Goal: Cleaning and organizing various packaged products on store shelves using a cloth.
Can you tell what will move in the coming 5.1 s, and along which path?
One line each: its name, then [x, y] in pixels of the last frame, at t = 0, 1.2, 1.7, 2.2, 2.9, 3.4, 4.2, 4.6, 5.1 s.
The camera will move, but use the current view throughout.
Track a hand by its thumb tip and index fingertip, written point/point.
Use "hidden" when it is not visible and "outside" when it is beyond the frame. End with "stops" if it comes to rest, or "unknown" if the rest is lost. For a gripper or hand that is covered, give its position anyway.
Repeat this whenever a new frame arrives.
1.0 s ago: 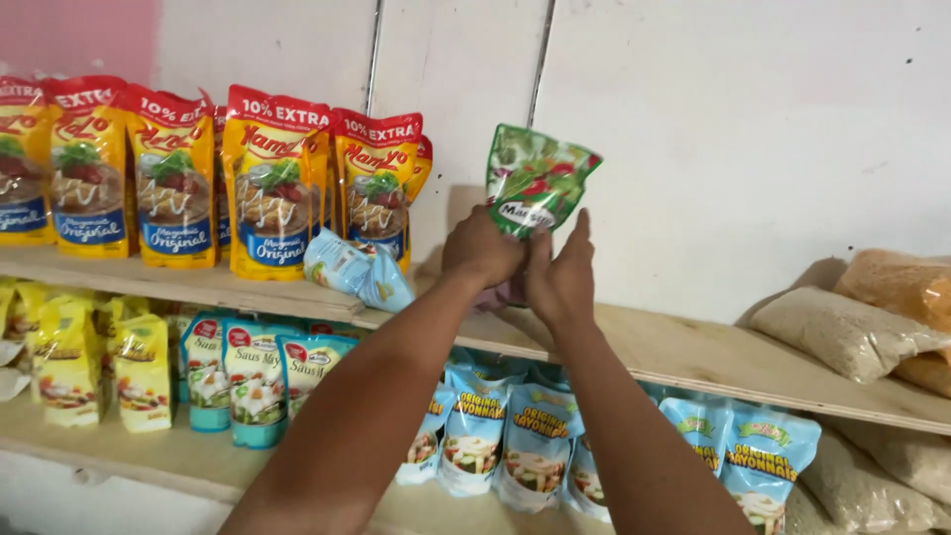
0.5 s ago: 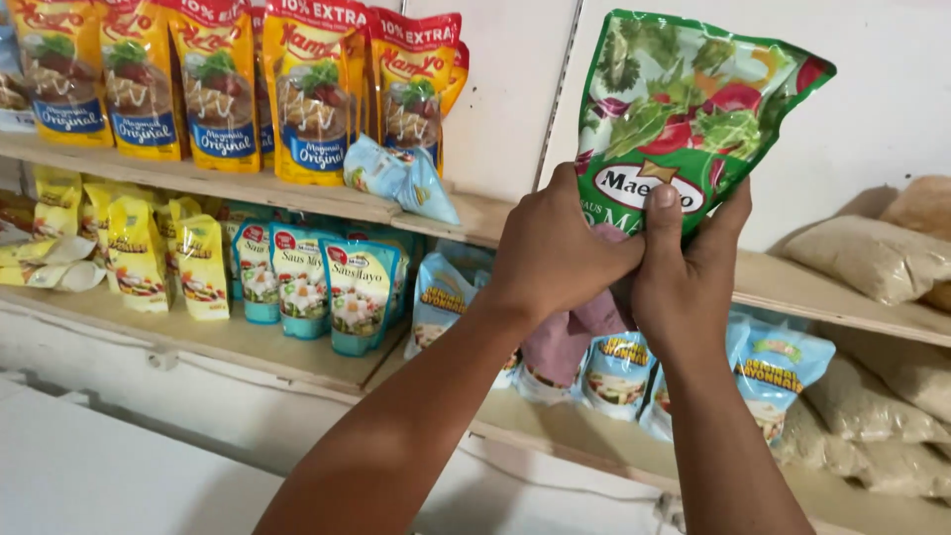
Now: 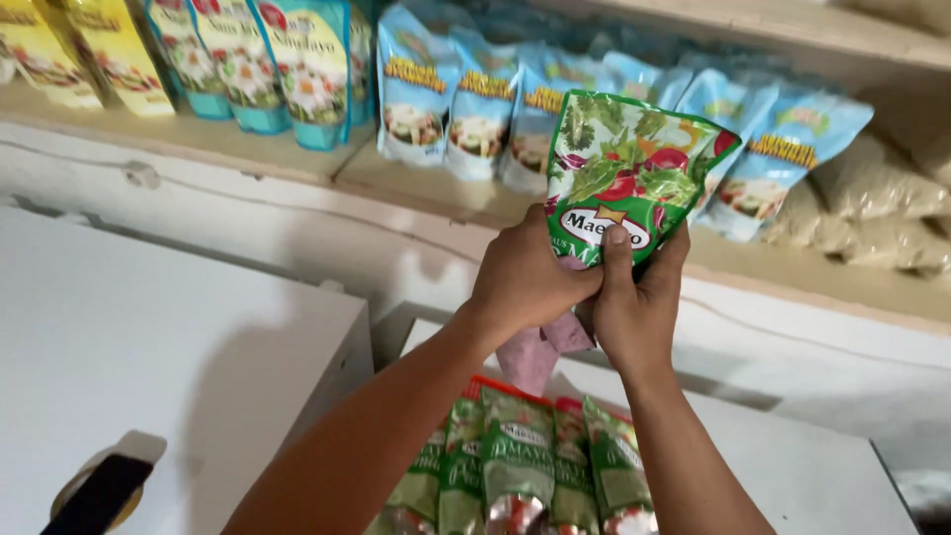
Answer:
green Maestro mayonnaise pouch: [627, 178] [604, 517] hidden hidden hidden hidden hidden hidden hidden
crumpled light blue mayonnaise pouch: outside outside outside outside outside [617, 148] [586, 196] [592, 216] [600, 240]
pink cleaning cloth: [536, 346] [548, 501] hidden hidden outside [509, 178] [493, 270] [582, 148] outside
left hand: [610, 260]/[563, 224] [610, 467]/[583, 448] [567, 115]/[571, 70] outside outside [623, 64]/[615, 37] [565, 207]/[545, 206] [590, 45]/[589, 94] outside
right hand: [618, 229]/[661, 195] [604, 443]/[614, 438] [573, 113]/[629, 30] outside [465, 46]/outside [564, 188]/[644, 156] [598, 229]/[601, 160] [584, 172]/[610, 110] outside

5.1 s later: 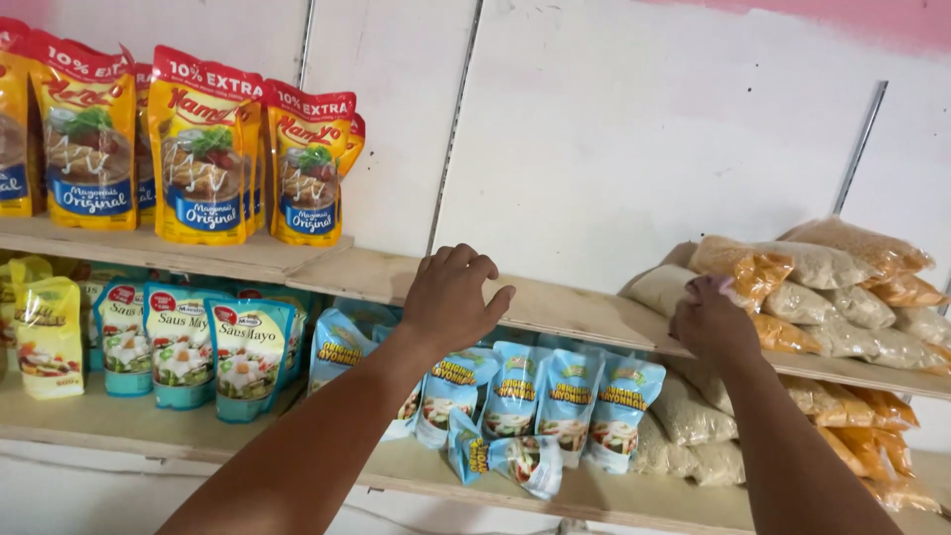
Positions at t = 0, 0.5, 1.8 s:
pink cleaning cloth: [710, 287] [669, 289] [517, 258]
left hand: [508, 292]/[491, 276] [476, 263]/[451, 256] [469, 220]/[423, 203]
right hand: [683, 294]/[692, 278] [636, 312]/[648, 302] [509, 262]/[506, 262]

